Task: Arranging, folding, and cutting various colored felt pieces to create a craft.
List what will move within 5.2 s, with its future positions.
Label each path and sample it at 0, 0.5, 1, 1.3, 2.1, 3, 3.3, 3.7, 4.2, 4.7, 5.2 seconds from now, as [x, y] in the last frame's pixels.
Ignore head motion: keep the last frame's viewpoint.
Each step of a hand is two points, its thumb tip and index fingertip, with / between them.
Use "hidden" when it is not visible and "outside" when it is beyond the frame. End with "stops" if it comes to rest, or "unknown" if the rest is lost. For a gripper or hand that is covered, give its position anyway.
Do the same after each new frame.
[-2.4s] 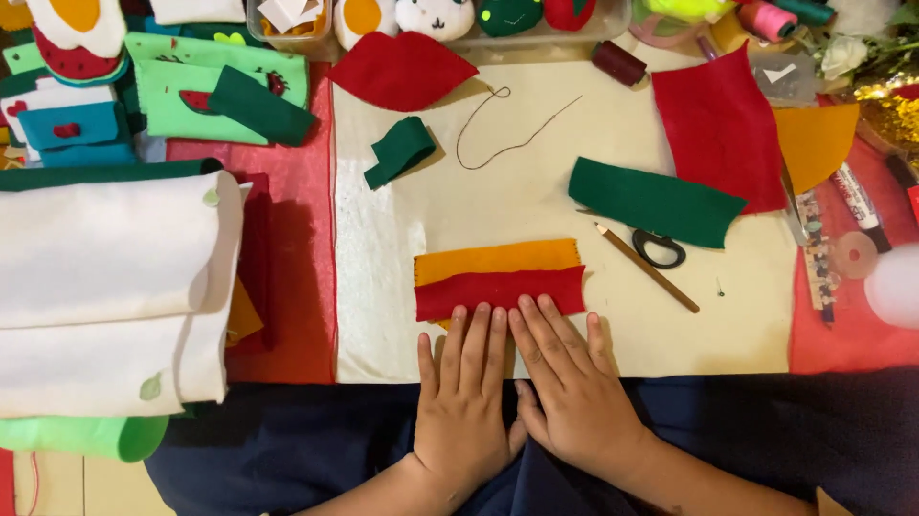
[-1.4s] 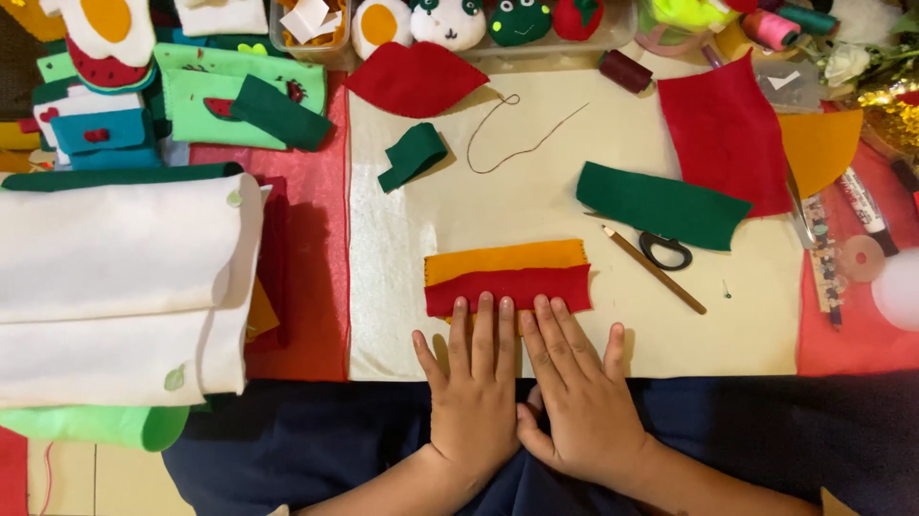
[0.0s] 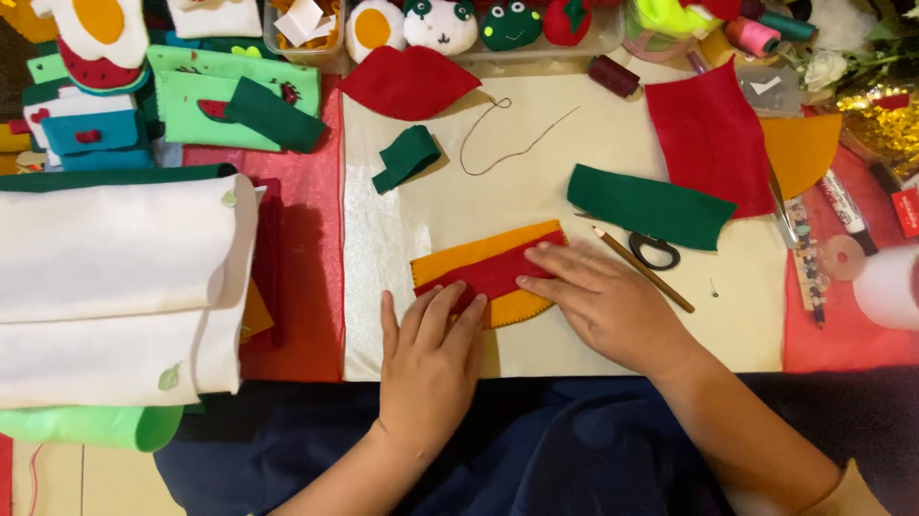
red felt strip: [490, 275] [499, 276] [497, 276] [501, 272] [497, 276] [499, 275] [497, 274] [498, 275] [505, 273] [503, 266] [507, 262]
left hand: [476, 333]/[476, 295] [444, 324]/[464, 301] [440, 317]/[468, 306] [460, 333]/[468, 295] [442, 334]/[450, 304] [444, 320]/[467, 302] [458, 317]/[464, 297] [459, 309]/[485, 293] [474, 294]/[459, 289] [457, 284]/[434, 285] [466, 284]/[458, 280]
right hand: [554, 298]/[524, 274] [570, 285]/[549, 277] [570, 271]/[553, 279] [564, 297]/[549, 274] [575, 285]/[549, 273] [574, 269]/[559, 272] [561, 274]/[550, 270] [555, 271]/[547, 264] [558, 263]/[575, 255] [549, 253]/[584, 247] [560, 266]/[565, 260]

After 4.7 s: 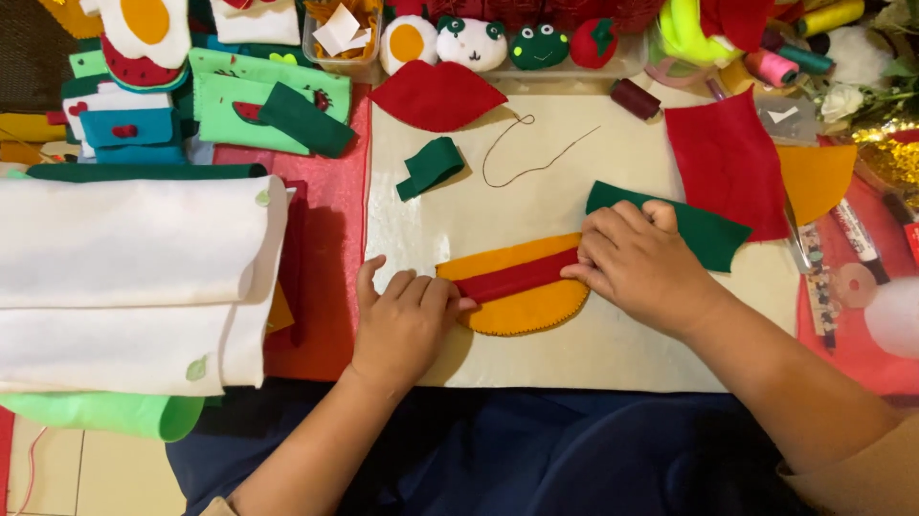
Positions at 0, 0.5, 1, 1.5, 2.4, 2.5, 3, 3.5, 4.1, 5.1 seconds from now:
red felt strip: [514, 278] [518, 274] [520, 275] [520, 270] [522, 267] [524, 265] [523, 269] [520, 261] [520, 259] [520, 282]
left hand: [468, 293]/[445, 293] [478, 293]/[470, 289] [461, 308]/[482, 288] [454, 288]/[479, 284] [451, 287]/[477, 288] [452, 287]/[478, 287] [466, 289]/[475, 277] [462, 271]/[462, 267] [457, 272]/[458, 265] [458, 282]/[457, 289]
right hand: [560, 267]/[594, 263] [570, 280]/[574, 275] [596, 285]/[576, 275] [599, 260]/[578, 262] [597, 255]/[590, 258] [597, 250]/[590, 253] [587, 259]/[589, 260] [587, 245]/[578, 245] [585, 252]/[579, 244] [595, 264]/[581, 265]

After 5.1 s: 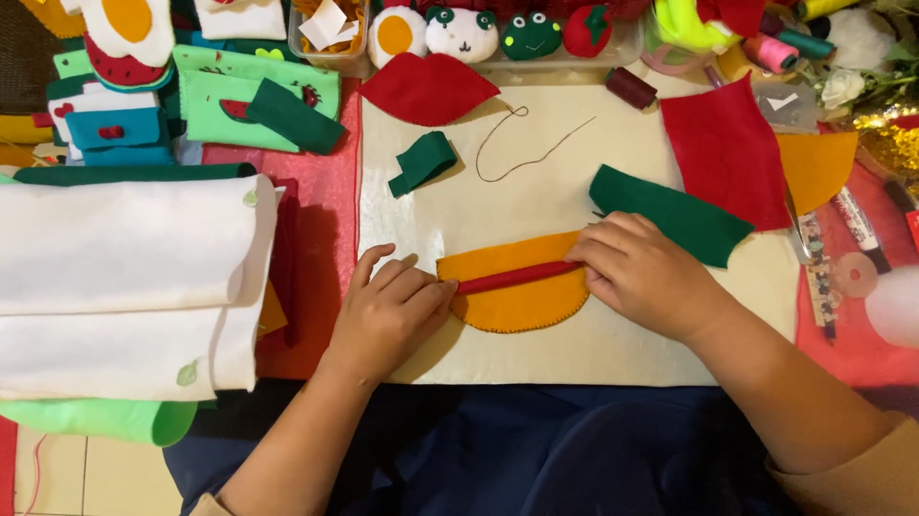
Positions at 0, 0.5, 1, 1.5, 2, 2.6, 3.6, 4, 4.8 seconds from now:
left hand: [450, 278]/[448, 285] [449, 287]/[454, 285] [464, 288]/[462, 276] [545, 358]/[511, 283] [549, 357]/[518, 273] stops
right hand: [589, 257]/[575, 258] [592, 267]/[579, 265] [572, 268]/[572, 259] [572, 285]/[563, 255] [544, 333]/[567, 266] [544, 332]/[553, 261] [542, 331]/[534, 265] [544, 330]/[547, 262] [543, 330]/[546, 267]

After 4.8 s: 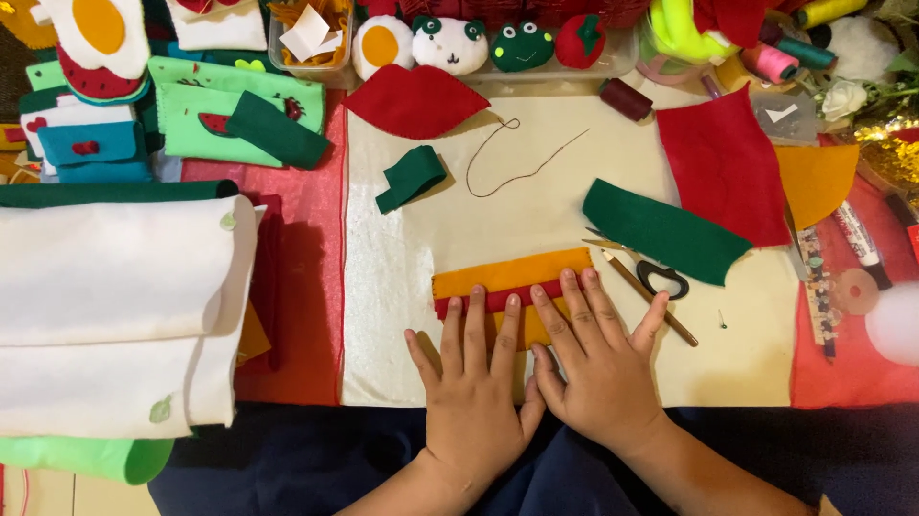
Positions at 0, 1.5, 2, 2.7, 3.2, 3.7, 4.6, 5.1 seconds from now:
left hand: [539, 380]/[509, 299] [539, 379]/[509, 304] [449, 322]/[451, 295] [438, 324]/[442, 299] [439, 324]/[441, 299] [439, 325]/[438, 303] [463, 336]/[459, 297] [455, 309]/[443, 268]
right hand: [536, 352]/[539, 288] [535, 353]/[536, 291] [597, 296]/[575, 280] [591, 296]/[575, 244] [593, 302]/[571, 247] [584, 300]/[569, 275] [598, 300]/[580, 262] [695, 237]/[709, 235]

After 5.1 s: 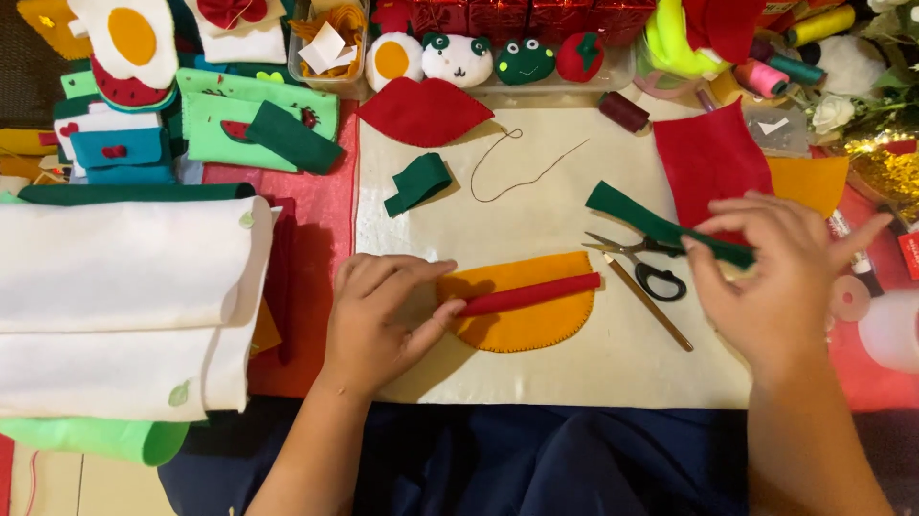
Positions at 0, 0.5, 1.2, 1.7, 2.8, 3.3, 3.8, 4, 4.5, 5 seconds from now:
long dark green felt strip: [669, 231] [566, 419] [554, 419] [554, 395] [549, 400] [550, 403] [552, 414] [555, 417] [563, 432] [517, 280]
left hand: [460, 307]/[450, 267] [526, 394]/[532, 373] [488, 371]/[506, 375] [507, 358]/[489, 360] [496, 379]/[486, 371] [486, 384]/[495, 377] [487, 402]/[494, 394] [481, 402]/[492, 394] [485, 422]/[492, 414] [435, 278]/[450, 281]
right hand: [690, 241]/[703, 240] [595, 399]/[580, 373] [605, 379]/[590, 386] [580, 366]/[604, 377] [594, 394]/[598, 388] [593, 381]/[587, 378] [606, 412]/[595, 411] [613, 406]/[601, 407] [623, 422]/[618, 419] [591, 268]/[579, 275]

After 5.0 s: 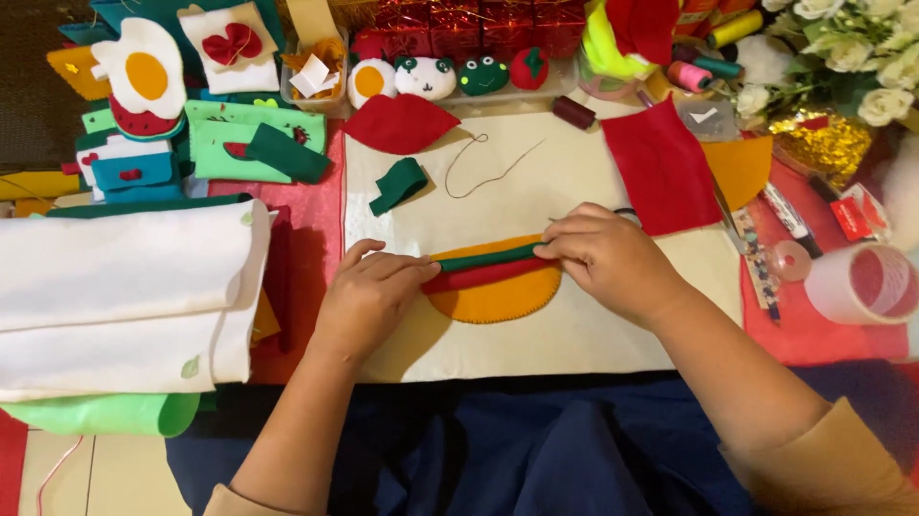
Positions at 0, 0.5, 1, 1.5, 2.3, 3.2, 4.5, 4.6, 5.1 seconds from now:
long dark green felt strip: [488, 258] [485, 248] [488, 248] [485, 250] [479, 250] [482, 251] [479, 239] stops
left hand: [419, 266]/[433, 270] [449, 284]/[437, 263] [441, 276]/[449, 260] [438, 284]/[439, 259] [499, 304]/[510, 242] [529, 330]/[494, 251] [454, 278]/[443, 235] [451, 282]/[444, 242] [233, 297]/[180, 296]
right hand: [558, 250]/[547, 257] [543, 262]/[537, 248] [542, 258]/[537, 255] [545, 261]/[534, 244] [553, 270]/[532, 256] [542, 271]/[516, 252] [622, 268]/[631, 213] [619, 269]/[631, 219] [630, 233]/[665, 210]

